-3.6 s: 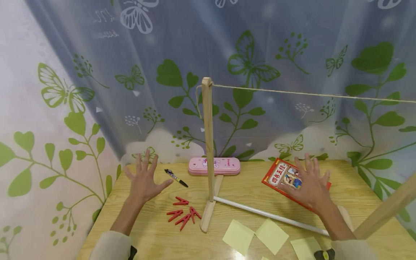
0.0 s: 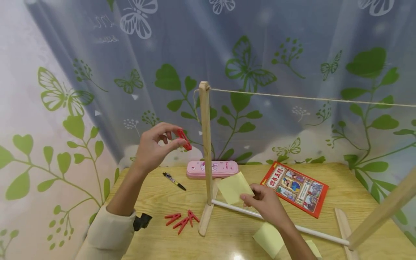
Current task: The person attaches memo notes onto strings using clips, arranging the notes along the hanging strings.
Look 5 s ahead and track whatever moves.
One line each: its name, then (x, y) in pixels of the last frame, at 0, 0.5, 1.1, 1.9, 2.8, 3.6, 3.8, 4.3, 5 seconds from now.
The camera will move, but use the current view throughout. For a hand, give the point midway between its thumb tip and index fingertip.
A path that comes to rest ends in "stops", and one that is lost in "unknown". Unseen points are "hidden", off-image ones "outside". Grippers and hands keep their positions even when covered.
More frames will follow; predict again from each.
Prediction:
red clothespin: (185, 140) (200, 115) (218, 90) (226, 87) (228, 93) stops
yellow memo note: (235, 188) (232, 154) (233, 129) (228, 115) stops
left hand: (185, 136) (199, 114) (218, 87) (228, 79) (232, 85) (192, 109) (182, 130) (181, 178) (175, 208)
right hand: (239, 192) (234, 162) (235, 137) (230, 126) (230, 124) (242, 132) (247, 144) (253, 190) (266, 226)

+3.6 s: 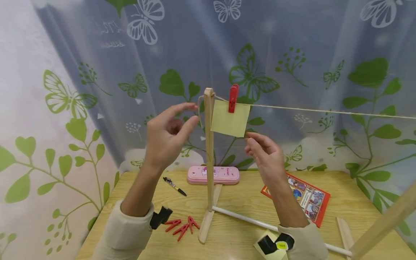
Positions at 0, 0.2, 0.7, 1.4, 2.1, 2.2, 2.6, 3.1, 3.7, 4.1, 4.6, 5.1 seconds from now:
red clothespin: (173, 225) (173, 225) (173, 225) (173, 225) (173, 222) (173, 222) (171, 220) (170, 219) (173, 207) (184, 191) (206, 169) (233, 144)
yellow memo note: (265, 245) (265, 245) (265, 245) (270, 246) (269, 246) (268, 245) (267, 245) (267, 247) (266, 244) (268, 225) (265, 199) (268, 173)
left hand: (198, 115) (187, 135) (183, 182) (175, 214) (171, 223) (171, 221) (169, 219) (169, 215) (176, 199) (185, 184) (207, 165) (231, 142)
right hand: (246, 137) (251, 150) (255, 196) (268, 234) (271, 244) (271, 243) (270, 243) (270, 243) (267, 239) (267, 226) (269, 205) (265, 175)

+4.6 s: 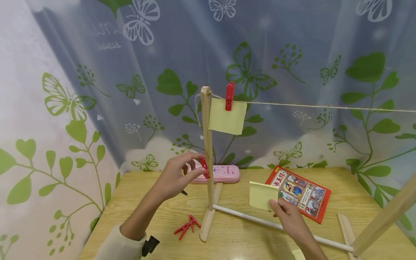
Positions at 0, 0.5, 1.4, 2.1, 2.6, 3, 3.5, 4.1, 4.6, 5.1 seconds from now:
red clothespin: (203, 167) (229, 141) (261, 107) (263, 100) (264, 104) stops
yellow memo note: (264, 196) (267, 170) (267, 130) (266, 124) stops
left hand: (206, 163) (228, 140) (260, 101) (265, 93) (267, 99) (267, 95) (267, 94) (220, 143) (186, 185) (182, 215)
right hand: (269, 202) (264, 172) (262, 139) (261, 132) (261, 132) (260, 133) (261, 134) (264, 150) (260, 202) (255, 244)

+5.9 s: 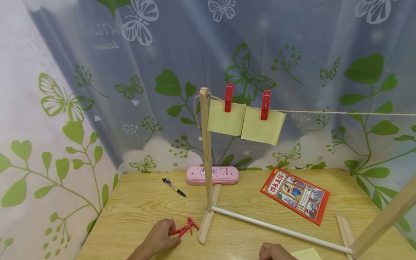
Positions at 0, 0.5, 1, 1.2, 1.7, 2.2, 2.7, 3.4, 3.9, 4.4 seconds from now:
red clothespin: (181, 231) (176, 231) (175, 228) (174, 222) (184, 207) (214, 175) (250, 145) (295, 114) (302, 105) (305, 111)
yellow memo note: hidden hidden hidden hidden (257, 246) (266, 197) (286, 168) (306, 142) (304, 134) (306, 135)
left hand: (180, 231) (176, 230) (174, 228) (175, 222) (187, 200) (215, 173) (252, 146) (295, 113) (303, 102) (307, 107)

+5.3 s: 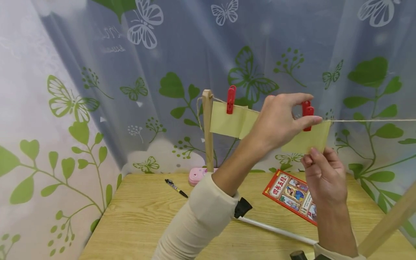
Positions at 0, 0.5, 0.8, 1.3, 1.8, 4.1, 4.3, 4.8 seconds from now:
red clothespin: (194, 226) (194, 226) (194, 226) (194, 226) (194, 226) (193, 210) (201, 203) (222, 183)
yellow memo note: (305, 256) (305, 256) (305, 256) (305, 256) (305, 256) hidden (312, 245) (317, 213)
left hand: (313, 110) (281, 114) (236, 155) (196, 189) (195, 216) (197, 202) (204, 196) (225, 178)
right hand: (308, 147) (315, 152) (316, 164) (290, 213) (299, 245) unknown

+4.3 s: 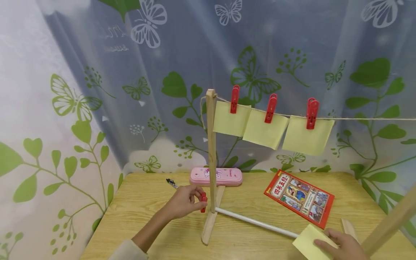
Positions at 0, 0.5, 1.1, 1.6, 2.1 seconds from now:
red clothespin: (203, 202) (225, 182) (279, 154) (339, 126) (363, 113)
yellow memo note: (315, 244) (319, 212) (343, 179) (350, 164) (357, 153)
left hand: (206, 196) (227, 177) (277, 153) (332, 130) (356, 113)
right hand: (310, 234) (315, 212) (337, 186) (341, 171) (344, 162)

